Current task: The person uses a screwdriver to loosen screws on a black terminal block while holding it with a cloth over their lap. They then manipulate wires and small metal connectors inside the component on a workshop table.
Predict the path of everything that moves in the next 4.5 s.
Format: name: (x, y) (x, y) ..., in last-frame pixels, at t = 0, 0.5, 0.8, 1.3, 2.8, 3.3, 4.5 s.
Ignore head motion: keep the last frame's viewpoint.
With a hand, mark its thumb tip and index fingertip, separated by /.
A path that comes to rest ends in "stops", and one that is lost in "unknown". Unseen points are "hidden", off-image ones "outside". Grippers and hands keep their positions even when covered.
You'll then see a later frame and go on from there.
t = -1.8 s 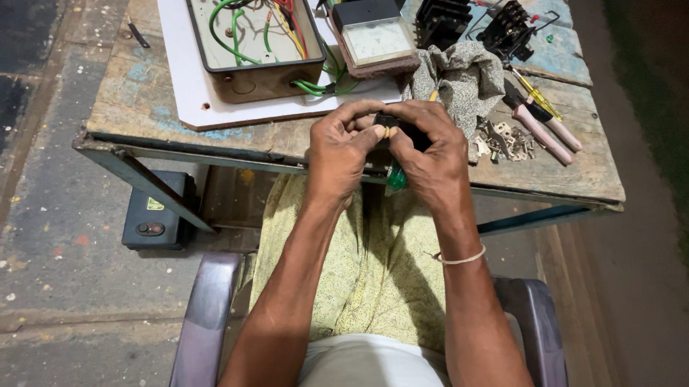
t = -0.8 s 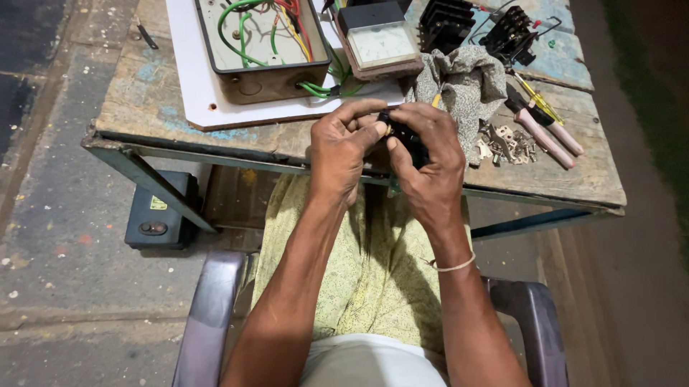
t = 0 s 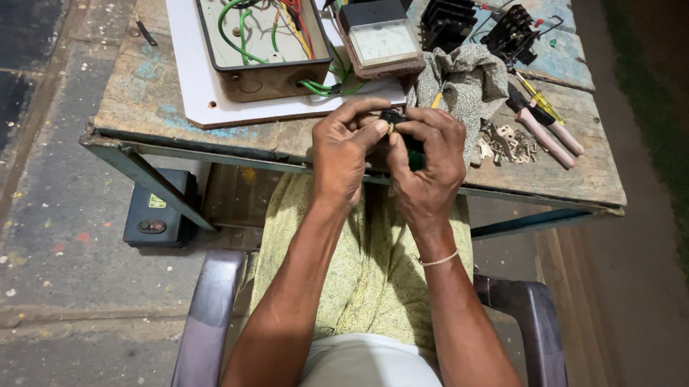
black terminal block: (401, 127) (400, 129) (400, 129) (399, 128) (459, 140) (502, 155) (476, 144)
left hand: (386, 128)/(385, 104) (385, 125)/(383, 103) (384, 125)/(381, 105) (383, 123)/(379, 104) (437, 132)/(429, 115) (482, 146)/(475, 127) (458, 134)/(459, 113)
right hand: (396, 137)/(401, 129) (402, 135)/(407, 127) (400, 137)/(407, 130) (405, 136)/(407, 127) (558, 150)/(564, 146) (545, 156)/(552, 152) (484, 145)/(482, 131)

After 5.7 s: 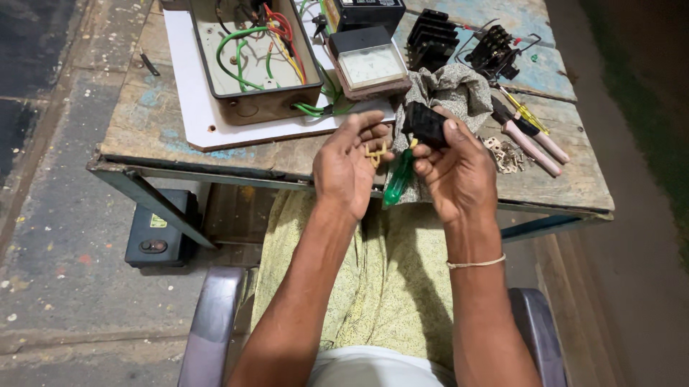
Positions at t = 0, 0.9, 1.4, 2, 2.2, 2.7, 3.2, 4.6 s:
black terminal block: (426, 125) (371, 130) (373, 146) (370, 151) (372, 149) (375, 151) (371, 159) (370, 155)
grey cloth rag: (450, 99) (450, 99) (445, 123) (465, 100) (453, 98) (497, 67) (430, 97) (423, 102)
small yellow plastic insert: (376, 154) (386, 136) (363, 161) (360, 165) (363, 160) hidden hidden hidden
left hand: (350, 117)/(378, 116) (369, 121)/(372, 106) (359, 138)/(375, 99) (352, 140)/(375, 105) (358, 139)/(375, 104) (361, 141)/(377, 110) (364, 136)/(384, 118) (370, 127)/(373, 110)
right hand: (453, 122)/(435, 109) (384, 145)/(395, 127) (449, 139)/(473, 133) (504, 72)/(514, 80) (483, 81)/(505, 86) (543, 62)/(575, 61) (387, 121)/(380, 118) (408, 120)/(412, 116)

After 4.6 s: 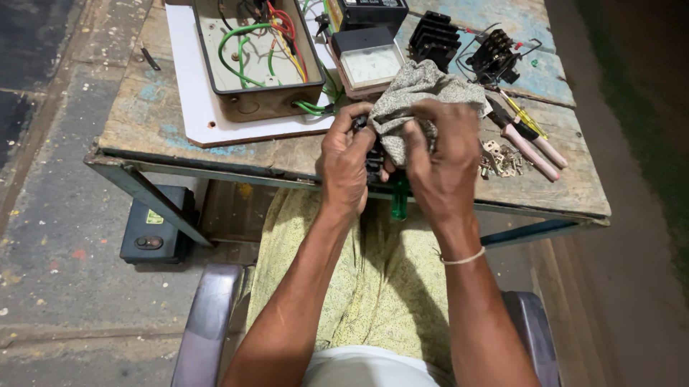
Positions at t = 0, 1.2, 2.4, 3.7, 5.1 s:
grey cloth rag: (425, 102) (420, 118) (427, 126) (424, 108) (420, 108)
green-handled screwdriver: (399, 191) (504, 135) (497, 131) (487, 151) (469, 155)
left hand: (372, 126)/(376, 109) (365, 118)/(365, 105) (372, 138)/(376, 117) (388, 143)/(393, 112) (388, 146)/(391, 115)
right hand: (411, 119)/(415, 115) (517, 108)/(546, 102) (561, 108)/(579, 111) (490, 116)/(470, 140) (472, 121)/(464, 132)

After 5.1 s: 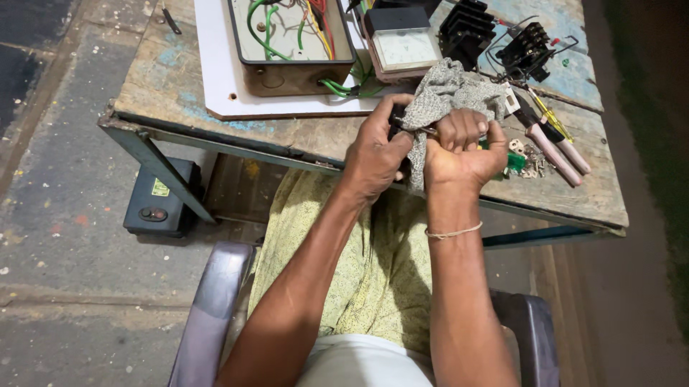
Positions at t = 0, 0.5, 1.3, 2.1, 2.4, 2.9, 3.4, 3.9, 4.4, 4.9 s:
black terminal block: (398, 131) (399, 128) (398, 125) (395, 126) (392, 123) (389, 120) (389, 122) (394, 125) (388, 121) (386, 119)
grey cloth rag: (450, 99) (447, 100) (456, 99) (450, 103) (441, 109) (440, 108) (439, 110) (449, 102) (417, 127) (414, 127)
green-handled screwdriver: (495, 153) (500, 156) (452, 187) (459, 185) (549, 162) (544, 161) (541, 159) (487, 168) (521, 146) (522, 142)
left hand: (410, 136)/(416, 104) (413, 134)/(411, 94) (424, 127)/(410, 97) (411, 130)/(402, 102) (401, 133)/(402, 102) (402, 130)/(403, 99) (400, 129)/(402, 104) (398, 145)/(410, 110) (397, 135)/(406, 104) (401, 133)/(405, 100)
right hand: (495, 120)/(486, 129) (517, 119)/(499, 132) (422, 136)/(419, 147) (427, 124)/(423, 138) (528, 123)/(509, 137) (530, 118)/(508, 137) (531, 116)/(509, 136) (448, 131)/(442, 147) (509, 107)/(487, 124) (508, 108)/(487, 128)

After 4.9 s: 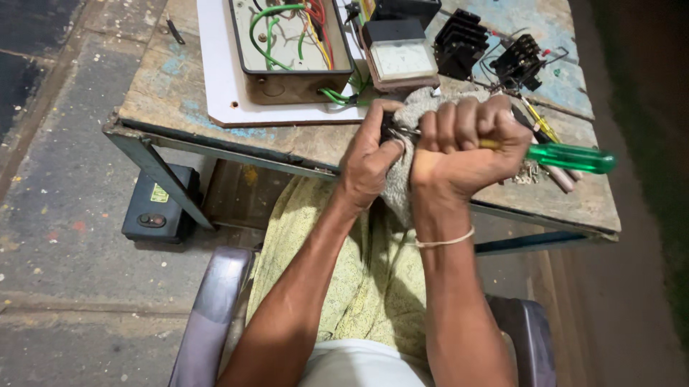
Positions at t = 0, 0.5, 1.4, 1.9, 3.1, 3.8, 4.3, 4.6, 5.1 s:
black terminal block: (388, 127) (388, 126) (384, 128) (385, 127) (389, 130) (389, 132) (380, 140) (378, 156) (370, 140)
grey cloth rag: (415, 134) (415, 134) (413, 136) (409, 137) (419, 117) (410, 144) (427, 143) (416, 141) (450, 151)
green-handled screwdriver: (522, 149) (522, 156) (535, 163) (530, 150) (501, 166) (522, 149) (601, 146) (410, 149) (523, 137)
left hand: (402, 140)/(406, 108) (401, 139)/(403, 110) (396, 142)/(400, 108) (395, 143)/(403, 111) (401, 141)/(396, 108) (401, 151)/(406, 113) (389, 137)/(400, 111) (368, 108)/(394, 104) (343, 100)/(377, 101)
right hand: (507, 116)/(487, 136) (511, 116)/(490, 135) (512, 128)/(489, 140) (506, 117)/(485, 134) (463, 131)/(456, 144) (514, 111)/(491, 129) (562, 92)/(528, 105) (395, 137)/(403, 113) (486, 110)/(501, 143)

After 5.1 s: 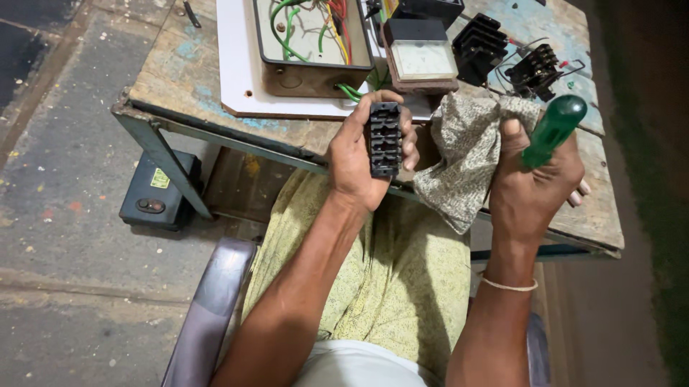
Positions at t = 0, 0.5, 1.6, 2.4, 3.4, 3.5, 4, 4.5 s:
black terminal block: (385, 140) (388, 136) (384, 137) (375, 128) (377, 121) (376, 118) (384, 123) (392, 125)
grey cloth rag: (465, 156) (448, 155) (433, 153) (422, 156) (406, 163) (402, 163) (397, 166) (451, 139)
green-handled screwdriver: (540, 147) (512, 154) (484, 158) (462, 155) (521, 155) (515, 156) (502, 159) (418, 208)
left hand: (362, 97)/(395, 101) (365, 97)/(395, 99) (356, 98)/(388, 97) (344, 99)/(377, 90) (394, 137)/(391, 91) (391, 135)/(389, 93) (367, 98)/(392, 100) (379, 103)/(389, 97)
right hand: (507, 117)/(517, 151) (482, 126)/(492, 156) (457, 130)/(463, 145) (450, 140)/(450, 131) (546, 120)/(477, 139) (527, 124)/(471, 134) (508, 118)/(475, 142) (390, 172)/(378, 173)

